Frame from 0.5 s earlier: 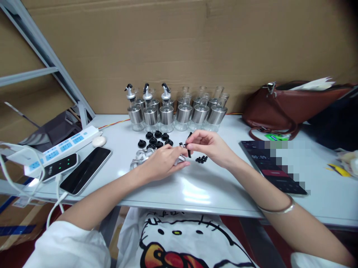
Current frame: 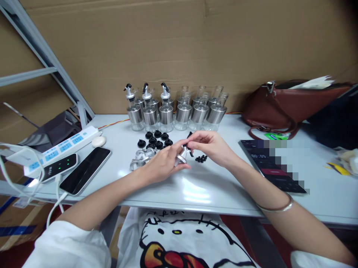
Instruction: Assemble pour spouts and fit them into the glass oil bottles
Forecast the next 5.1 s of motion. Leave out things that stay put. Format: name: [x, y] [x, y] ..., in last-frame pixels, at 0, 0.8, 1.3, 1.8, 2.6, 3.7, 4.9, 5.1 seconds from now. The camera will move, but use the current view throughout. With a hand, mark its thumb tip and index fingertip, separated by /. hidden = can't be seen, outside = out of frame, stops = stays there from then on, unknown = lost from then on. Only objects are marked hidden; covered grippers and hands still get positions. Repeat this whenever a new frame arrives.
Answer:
left hand: [190, 168]/[190, 139] [187, 157]/[185, 133] [189, 160]/[184, 139] [190, 171]/[189, 147] [191, 170]/[190, 147] [181, 158]/[185, 136] [183, 156]/[186, 143] [183, 156]/[185, 142]
right hand: [186, 145]/[186, 144] [188, 150]/[182, 140] [191, 153]/[185, 142] [192, 161]/[192, 148] [190, 158]/[193, 149] [186, 147]/[186, 144] [186, 152]/[188, 147] [186, 153]/[186, 145]

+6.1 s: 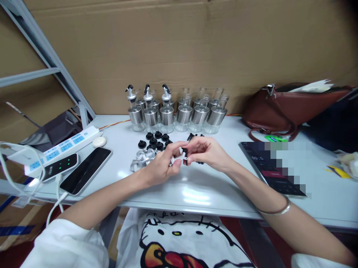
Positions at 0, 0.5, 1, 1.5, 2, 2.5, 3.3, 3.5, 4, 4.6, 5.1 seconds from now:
left hand: [181, 161]/[189, 144] [180, 159]/[185, 142] [180, 159]/[187, 145] [181, 163]/[189, 149] [182, 158]/[185, 142] [193, 179]/[188, 142] [186, 164]/[181, 151] [184, 160]/[179, 152] [183, 162]/[180, 150] [183, 164]/[180, 150] [181, 161]/[179, 150]
right hand: [186, 162]/[187, 151] [186, 161]/[186, 149] [185, 163]/[185, 151] [186, 165]/[187, 153] [182, 162]/[182, 148] [178, 164]/[180, 150] [187, 163]/[192, 154] [188, 163]/[192, 153] [188, 165]/[192, 154] stops

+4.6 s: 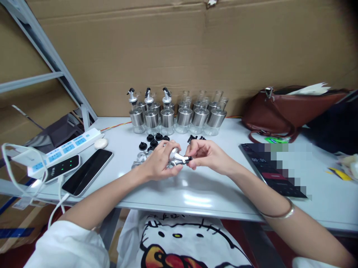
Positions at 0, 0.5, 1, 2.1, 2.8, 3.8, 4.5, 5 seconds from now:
silver pour spout body: [176, 156] [176, 155] [176, 155] [193, 131] [195, 129] [187, 142] [185, 146] [187, 148]
black spout lever: [187, 159] [188, 158] [186, 158] [200, 131] [201, 131] [194, 143] [192, 147] [192, 150]
left hand: [183, 166]/[180, 152] [181, 162]/[180, 151] [182, 166]/[181, 153] [158, 130]/[161, 125] [160, 144]/[161, 144] [176, 144]/[173, 140] [176, 149]/[176, 145] [178, 152]/[180, 147]
right hand: [188, 166]/[192, 157] [190, 168]/[191, 155] [189, 160]/[193, 156] [204, 125]/[202, 131] [204, 124]/[209, 132] [194, 137]/[194, 136] [191, 143]/[190, 141] [190, 143]/[188, 142]

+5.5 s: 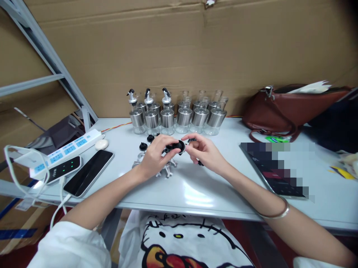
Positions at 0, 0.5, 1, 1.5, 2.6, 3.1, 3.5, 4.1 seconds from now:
silver pour spout body: [185, 145] [182, 146] [180, 142] [180, 143] [180, 151] [180, 151] [181, 144] [182, 149]
black spout lever: [187, 145] [182, 140] [178, 136] hidden [179, 143] [179, 143] [181, 137] [182, 140]
black ribbed stopper: [179, 146] [179, 148] [181, 146] [181, 147] [181, 157] [180, 157] [181, 150] [182, 154]
left hand: [179, 150]/[179, 143] [177, 152]/[183, 148] [180, 153]/[175, 136] [179, 154]/[177, 140] [177, 162]/[178, 155] [177, 162]/[174, 156] [177, 155]/[178, 146] [178, 158]/[176, 155]
right hand: [183, 146]/[182, 141] [181, 150]/[179, 143] [183, 153]/[178, 142] [184, 154]/[178, 143] [186, 162]/[182, 157] [185, 162]/[182, 157] [185, 155]/[182, 147] [186, 159]/[186, 153]

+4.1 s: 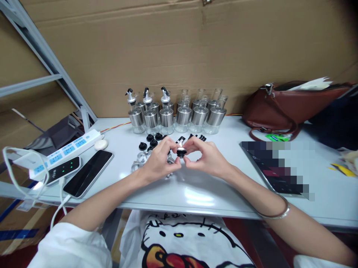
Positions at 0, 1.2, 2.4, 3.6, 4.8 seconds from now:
silver pour spout body: [181, 148] [182, 145] [182, 144] [203, 73] [188, 107]
black spout lever: [182, 139] [184, 135] [183, 133] [214, 65] [191, 97]
black ribbed stopper: [181, 153] [181, 150] [181, 150] [200, 78] [188, 115]
glass oil bottle with steel sleeve: [182, 118] [182, 118] [182, 118] [188, 122] [189, 165]
left hand: [177, 157]/[176, 155] [179, 151]/[179, 147] [180, 154]/[179, 148] [186, 162]/[178, 136] [203, 210]/[186, 161]
right hand: [185, 158]/[185, 152] [184, 152]/[179, 146] [181, 152]/[177, 143] [198, 74]/[197, 72] [193, 108]/[189, 104]

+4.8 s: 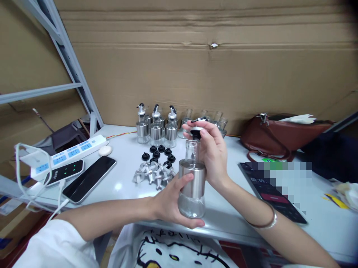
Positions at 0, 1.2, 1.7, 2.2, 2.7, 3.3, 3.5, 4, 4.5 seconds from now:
silver pour spout body: [196, 127] [189, 130] [190, 135] [188, 135] [190, 129] [210, 113] [198, 120] [193, 118] [193, 117]
black spout lever: [200, 120] hidden hidden hidden [193, 122] [217, 102] [204, 112] [196, 111] [196, 111]
black ribbed stopper: [196, 134] [188, 136] [189, 142] [188, 142] [191, 136] [208, 119] hidden hidden hidden
glass oil bottle with steel sleeve: [192, 180] [187, 177] [188, 178] [187, 177] [192, 169] [198, 139] [188, 135] stops
right hand: [200, 129]/[197, 125] [182, 154]/[188, 131] [180, 152]/[187, 138] [182, 147]/[187, 139] [194, 127]/[190, 129] [207, 119]/[201, 108] [196, 123]/[191, 117] [193, 123]/[188, 120] [179, 165]/[178, 165]

